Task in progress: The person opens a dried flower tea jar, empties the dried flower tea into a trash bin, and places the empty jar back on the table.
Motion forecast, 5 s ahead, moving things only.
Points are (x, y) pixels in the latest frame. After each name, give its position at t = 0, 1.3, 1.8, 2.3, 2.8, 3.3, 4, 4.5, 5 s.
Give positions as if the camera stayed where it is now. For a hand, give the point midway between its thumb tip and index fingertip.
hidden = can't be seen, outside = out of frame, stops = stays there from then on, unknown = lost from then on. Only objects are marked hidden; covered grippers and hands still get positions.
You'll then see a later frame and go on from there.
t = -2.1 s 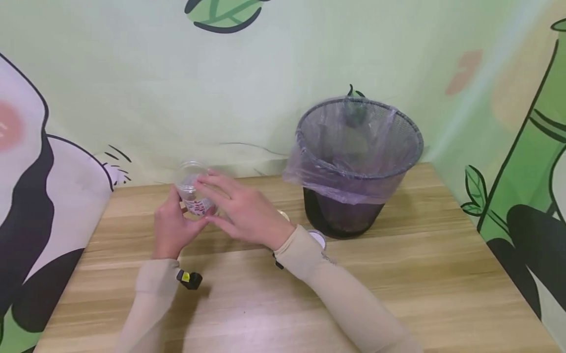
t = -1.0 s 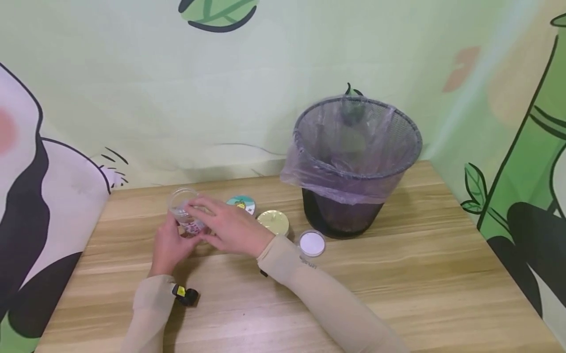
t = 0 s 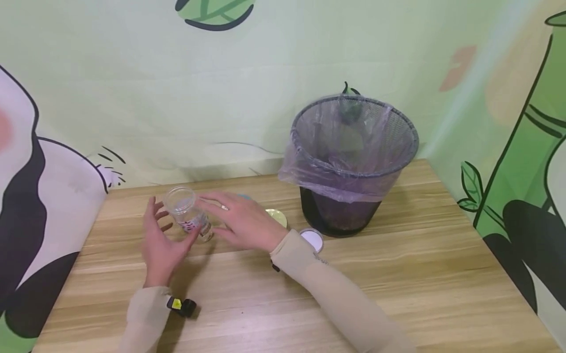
gold metal lid: (274, 219) (268, 224) (269, 222) (263, 222) (262, 225) stops
left hand: (184, 209) (262, 236) (264, 235) (265, 228) (269, 225) stops
right hand: (208, 213) (262, 223) (263, 222) (257, 222) (252, 224) (250, 223) stops

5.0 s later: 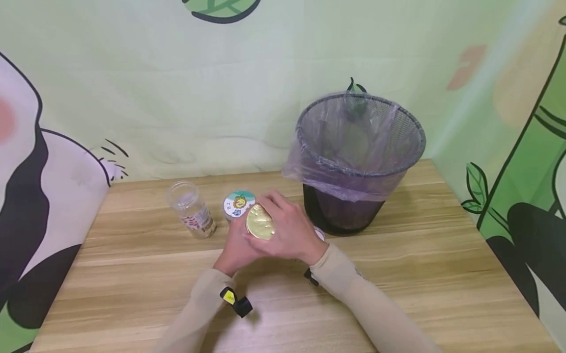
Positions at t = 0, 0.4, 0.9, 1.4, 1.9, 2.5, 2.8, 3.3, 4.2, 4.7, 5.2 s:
gold metal lid: (263, 222) (264, 233) (264, 230) stops
left hand: (272, 220) (274, 232) stops
right hand: (250, 217) (249, 231) (252, 227) (259, 226) (267, 224) (262, 225) (264, 224) (272, 220) (270, 222) stops

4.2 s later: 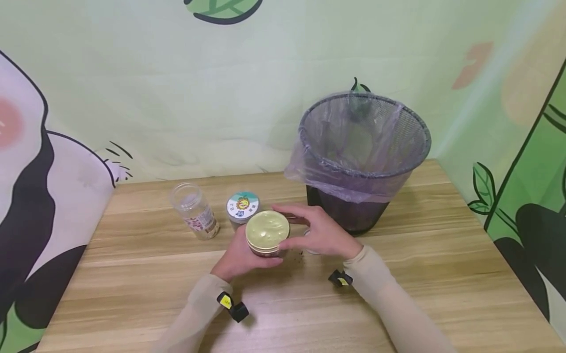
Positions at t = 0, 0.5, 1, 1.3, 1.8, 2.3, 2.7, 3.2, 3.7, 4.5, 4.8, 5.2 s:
gold metal lid: (267, 229) (269, 230) (269, 229) (269, 229) (272, 229) (272, 230) (271, 230) (270, 230) (274, 231) (274, 226) (277, 220) (286, 216)
right hand: (273, 223) (269, 227) (270, 225) (277, 221) (270, 225) (268, 226) (274, 225) (278, 222) (264, 231) (263, 224) (267, 214) (275, 209)

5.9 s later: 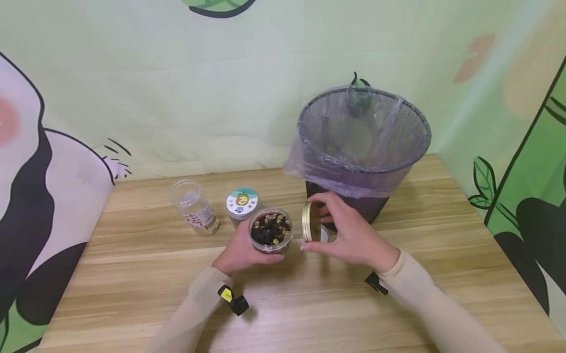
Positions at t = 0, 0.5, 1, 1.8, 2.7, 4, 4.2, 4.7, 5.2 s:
wide clear flower tea jar: (271, 232) (269, 231) (269, 231) (268, 230) (269, 231) (267, 178) (269, 169) (284, 134) (321, 122)
gold metal lid: (310, 222) (325, 238) (339, 247) (344, 254) stops
left hand: (278, 230) (276, 228) (276, 228) (275, 228) (275, 228) (271, 176) (273, 167) (284, 138) (318, 124)
right hand: (301, 220) (313, 234) (328, 241) (333, 245) (335, 248) (341, 183) (349, 168) (352, 176) (352, 176)

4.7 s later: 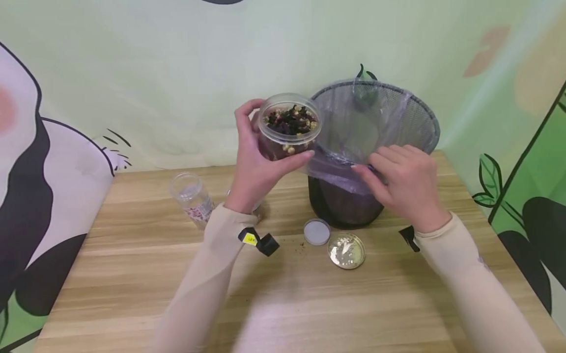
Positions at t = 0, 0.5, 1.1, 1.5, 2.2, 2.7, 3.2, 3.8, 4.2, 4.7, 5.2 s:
wide clear flower tea jar: (288, 127) (326, 116) (333, 119) (336, 118) (341, 121) stops
left hand: (288, 132) (324, 118) (333, 122) (333, 123) (339, 125) (336, 124) (338, 126) (340, 127) (340, 127) (339, 120) (337, 121)

